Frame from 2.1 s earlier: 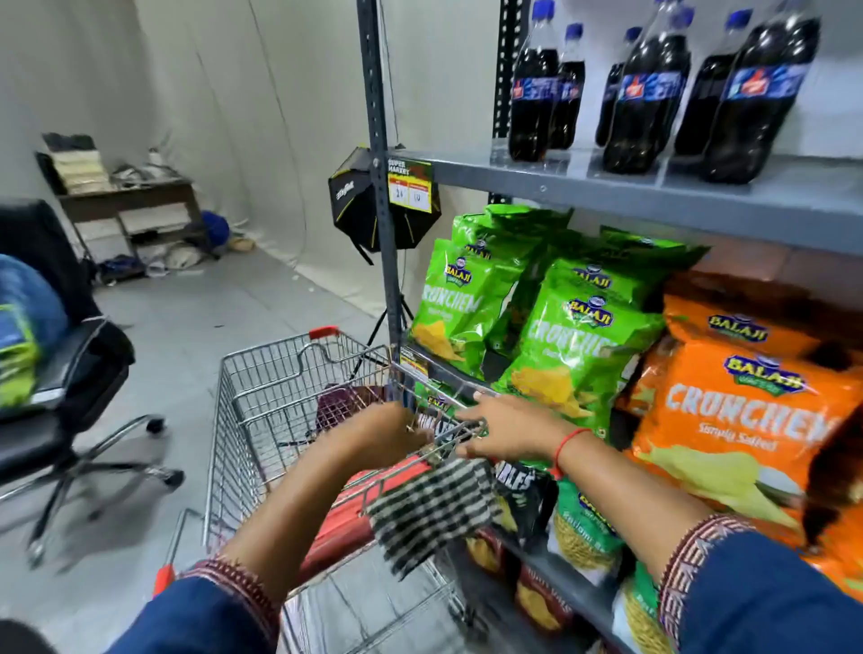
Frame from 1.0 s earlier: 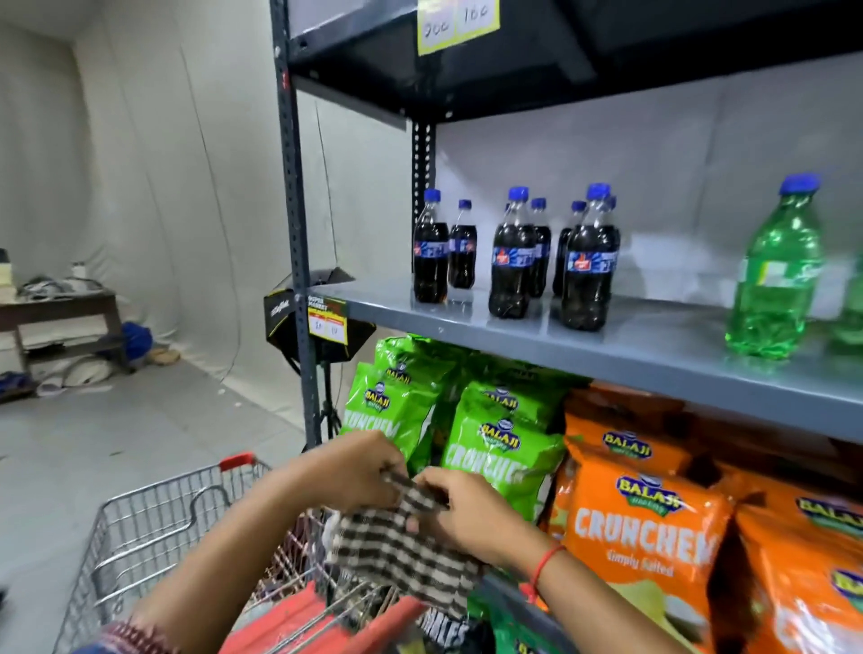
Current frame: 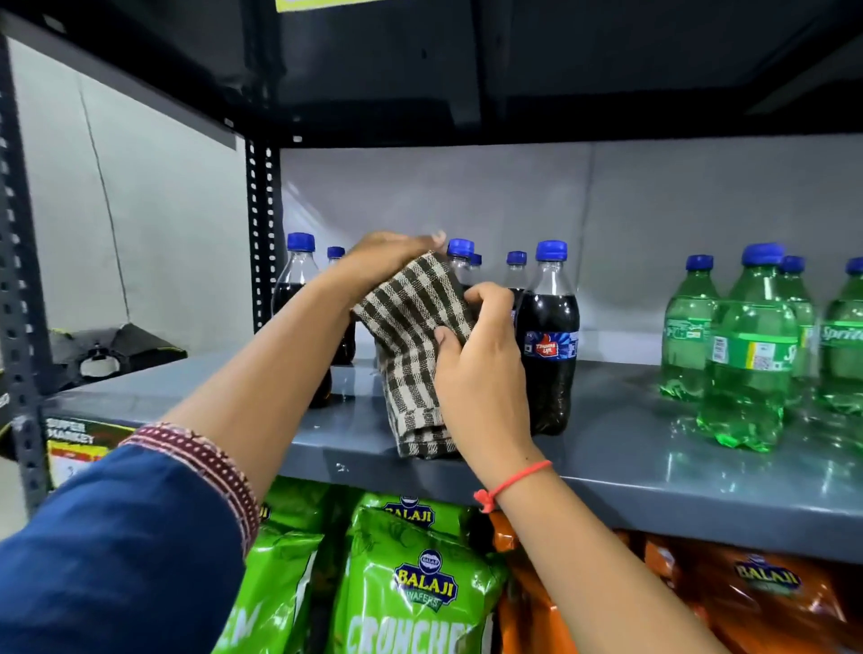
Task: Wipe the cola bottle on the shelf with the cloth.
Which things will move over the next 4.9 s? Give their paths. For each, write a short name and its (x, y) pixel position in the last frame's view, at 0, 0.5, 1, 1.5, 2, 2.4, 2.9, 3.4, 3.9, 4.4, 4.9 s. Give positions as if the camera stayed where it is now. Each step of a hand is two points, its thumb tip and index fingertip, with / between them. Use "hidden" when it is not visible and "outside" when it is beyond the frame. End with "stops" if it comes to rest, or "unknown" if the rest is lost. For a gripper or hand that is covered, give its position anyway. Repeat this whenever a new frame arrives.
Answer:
black and white checkered cloth: (418, 353) (430, 349) (426, 332) (432, 359) (434, 372) (426, 381) (423, 376) (425, 353) (428, 347) (427, 364) (440, 387)
left hand: (449, 232)/(448, 259) (470, 245)/(471, 256) (456, 242)/(467, 251) (455, 240)/(468, 252) (457, 239)/(469, 252) (450, 238)/(463, 252) (458, 240)/(470, 253) stops
right hand: (443, 329)/(461, 295) (465, 333)/(472, 297) (395, 371)/(438, 294) (417, 385)/(406, 326) (412, 394)/(389, 358) (419, 400)/(394, 347) (398, 416)/(361, 346) (416, 385)/(377, 322) (422, 370)/(378, 309) (435, 387)/(389, 329) (420, 406)/(412, 416)

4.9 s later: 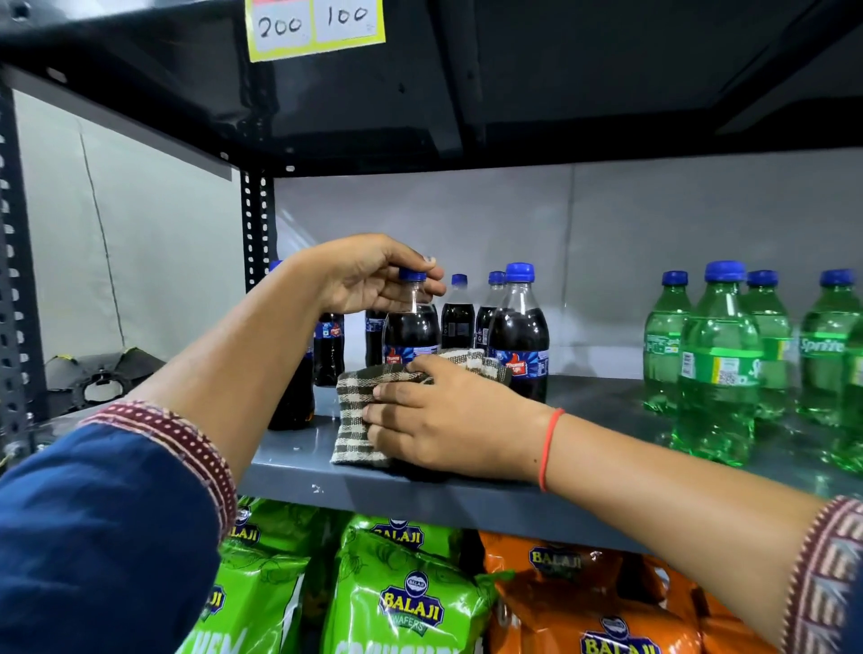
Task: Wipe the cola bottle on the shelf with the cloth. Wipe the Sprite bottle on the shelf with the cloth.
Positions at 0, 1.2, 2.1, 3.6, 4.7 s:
black and white checkered cloth: (411, 407) (505, 386) (510, 380) (513, 397) (776, 413)
left hand: (430, 266)/(442, 278) (538, 259)/(553, 264) (540, 262)/(554, 266) (542, 261)/(555, 268) (777, 255)/(754, 265)
right hand: (393, 426)/(388, 436) (505, 424)/(482, 357) (514, 414)/(481, 353) (528, 436)/(485, 379) (837, 455)/(753, 402)

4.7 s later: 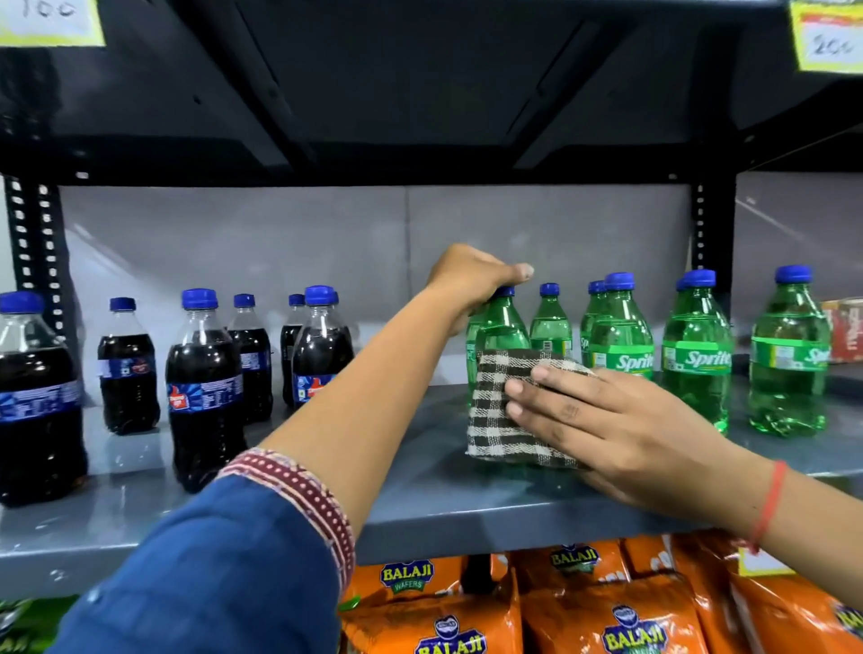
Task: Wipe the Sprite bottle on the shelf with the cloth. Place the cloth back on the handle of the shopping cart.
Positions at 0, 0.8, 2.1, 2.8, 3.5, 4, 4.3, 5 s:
black and white checkered cloth: (529, 409) (489, 388) (493, 420) (503, 422) (442, 488) hidden hidden hidden
left hand: (532, 273)/(516, 282) (504, 283)/(522, 282) (504, 283)/(521, 284) (463, 378)/(420, 417) (415, 372)/(409, 358) unknown
right hand: (567, 438)/(513, 401) (504, 427)/(470, 362) (521, 448)/(474, 410) (521, 468)/(500, 420) (475, 353)/(414, 293) outside unknown

